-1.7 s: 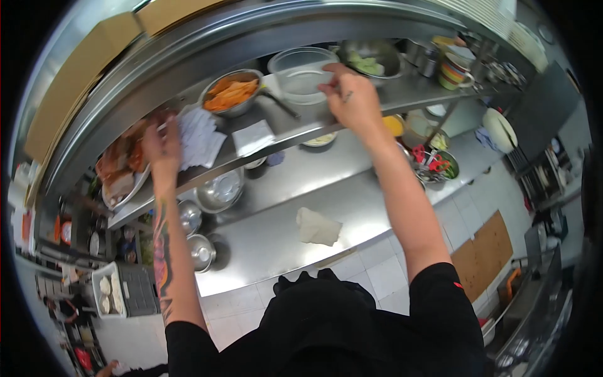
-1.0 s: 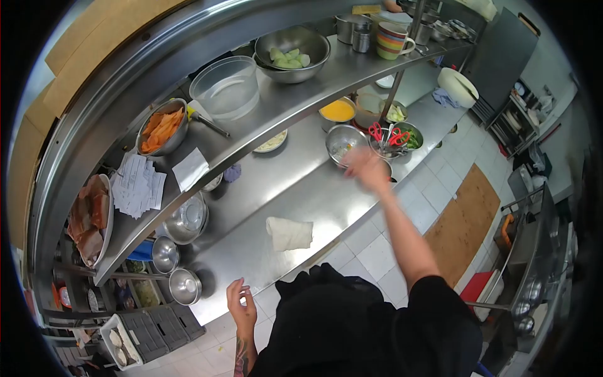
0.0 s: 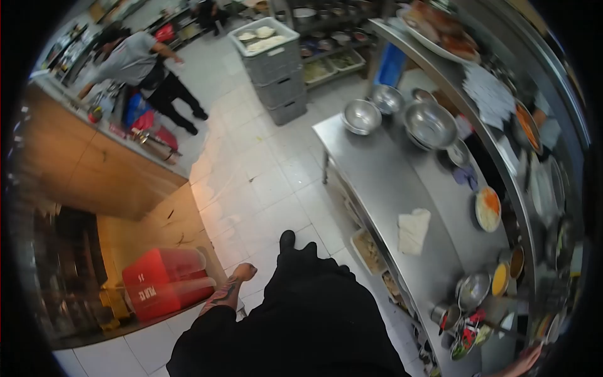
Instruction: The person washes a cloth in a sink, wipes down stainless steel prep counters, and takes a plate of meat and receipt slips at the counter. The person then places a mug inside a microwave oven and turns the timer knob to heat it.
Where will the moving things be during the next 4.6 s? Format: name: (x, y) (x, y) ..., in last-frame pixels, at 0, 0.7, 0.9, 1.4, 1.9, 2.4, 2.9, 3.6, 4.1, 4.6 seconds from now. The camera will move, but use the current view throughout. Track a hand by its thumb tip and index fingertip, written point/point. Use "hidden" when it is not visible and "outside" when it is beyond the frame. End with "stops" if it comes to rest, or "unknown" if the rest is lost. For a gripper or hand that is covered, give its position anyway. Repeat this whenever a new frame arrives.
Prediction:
striped ceramic mug: (518, 249) (315, 77) (261, 50) (168, 51) (145, 62) (133, 62) (124, 67) (118, 71) stops
left hand: (256, 267)/(253, 268) (189, 181)/(190, 183) (181, 168)/(182, 170) (182, 190)/(186, 196) (149, 92)/(150, 93) (116, 95)/(115, 97) (79, 97)/(74, 98) stops
right hand: (541, 344)/(540, 340) (327, 91)/(325, 98) (267, 54)/(267, 60) (172, 46)/(173, 49) (148, 56)/(149, 58) (136, 56)/(137, 57) (126, 61)/(127, 63) (120, 64)/(121, 65) stops

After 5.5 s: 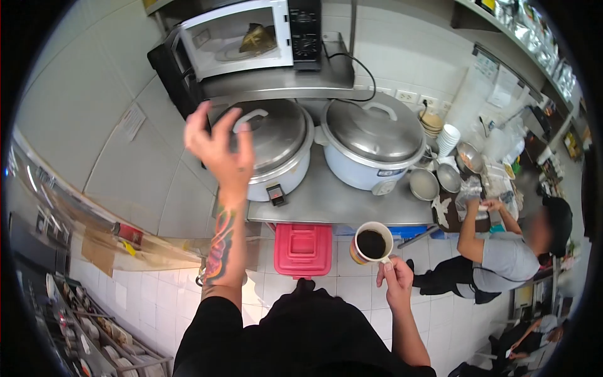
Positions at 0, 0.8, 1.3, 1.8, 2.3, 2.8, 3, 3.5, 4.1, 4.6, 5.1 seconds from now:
striped ceramic mug: (371, 243) (211, 46) (231, 38) hidden hidden hidden hidden hidden hidden hidden hidden
black microwave door: (175, 80) (155, 99) (155, 100) (215, 50) (232, 40) (228, 44) stops
left hand: (243, 123)/(234, 107) (166, 140)/(160, 124) (168, 140)/(164, 125) (269, 74)/(261, 69) (300, 59)/(291, 51) (307, 51)/(295, 44) (310, 47)/(297, 44) (310, 46)/(299, 50) (310, 45)/(302, 51) (316, 71)/(304, 69) (286, 141)/(285, 126)
right hand: (388, 261)/(383, 267) (217, 39)/(217, 49) (232, 35)/(236, 36) (301, 189)/(303, 179) (384, 293)/(385, 290) (377, 277)/(378, 274) (372, 289)/(373, 287) (374, 297)/(373, 298) (380, 321)/(380, 319) outside outside

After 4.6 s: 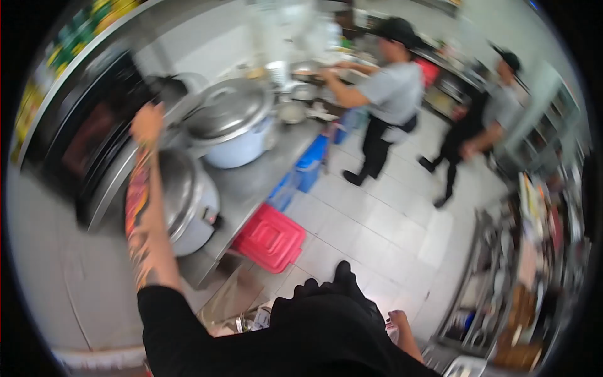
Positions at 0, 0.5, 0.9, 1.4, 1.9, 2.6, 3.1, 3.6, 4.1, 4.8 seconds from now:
left hand: (160, 101)/(151, 109) (182, 159)/(172, 152) (326, 316)/(328, 304) outside (262, 371)/(261, 366) outside outside unknown
right hand: (389, 311)/(388, 312) (391, 347)/(389, 346) outside outside outside outside outside outside outside outside

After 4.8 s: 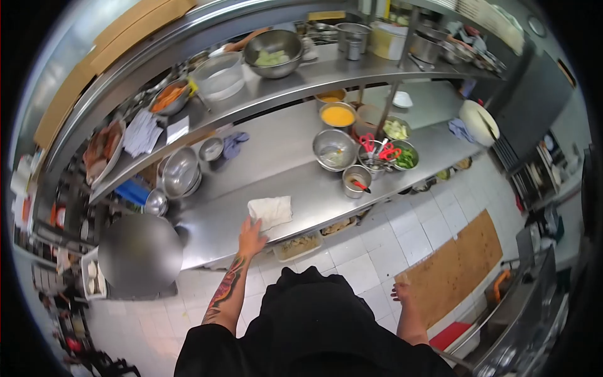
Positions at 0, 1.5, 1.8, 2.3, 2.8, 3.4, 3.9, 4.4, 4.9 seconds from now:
left hand: (266, 234)/(261, 218) (226, 256)/(213, 242) (226, 257)/(214, 242) (225, 253)/(214, 247) (228, 250)/(228, 249) (227, 261)/(219, 249) (245, 322)/(238, 318) (236, 322)/(233, 320) (242, 323)/(240, 322)
right hand: (394, 282)/(393, 282) (345, 292)/(344, 292) (348, 275)/(346, 273) (357, 285)/(354, 280) (360, 304)/(356, 299) (357, 307)/(356, 305) (362, 290)/(359, 285) (356, 276)/(350, 272) (353, 283)/(348, 278)

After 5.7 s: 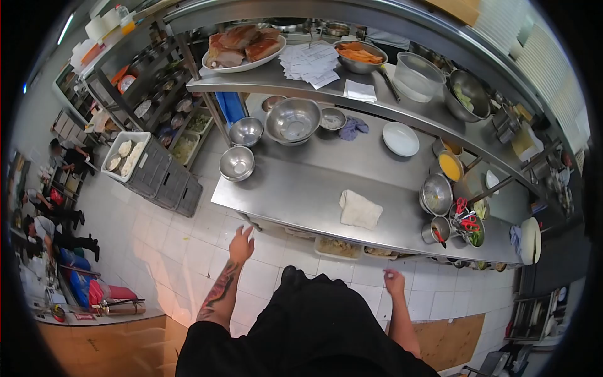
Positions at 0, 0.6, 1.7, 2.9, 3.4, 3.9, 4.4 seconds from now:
left hand: (253, 238)/(251, 224) (261, 219)/(264, 209) (270, 208)/(265, 205) (268, 229)/(262, 226) (268, 289)/(260, 290) (326, 266)/(321, 264) (332, 276)/(324, 273)
right hand: (386, 272)/(386, 269) (382, 251)/(388, 238) (367, 319)/(366, 318) (357, 327)/(356, 327) (386, 333)/(385, 330) (396, 339)/(395, 337) (383, 352)/(383, 351)

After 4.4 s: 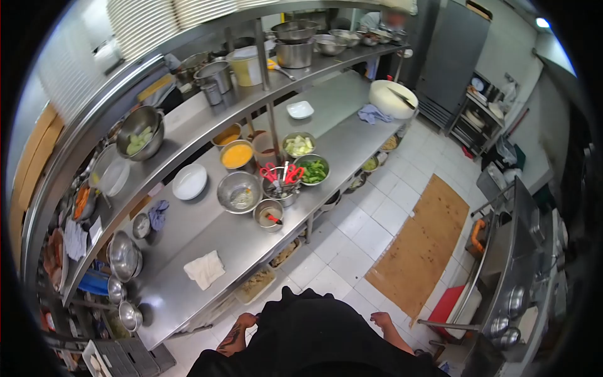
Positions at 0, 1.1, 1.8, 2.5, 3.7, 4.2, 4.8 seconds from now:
left hand: (259, 317)/(255, 319) (298, 261)/(299, 259) (343, 64)/(343, 56) (389, 170)/(388, 170) (465, 175)/(463, 178) (487, 191)/(484, 194) (488, 190)/(486, 193)
right hand: (371, 314)/(370, 313) (366, 312)/(369, 308) (384, 303)/(383, 300) (441, 264)/(440, 263) (467, 227)/(462, 225) (493, 207)/(487, 210) (493, 207)/(485, 210)

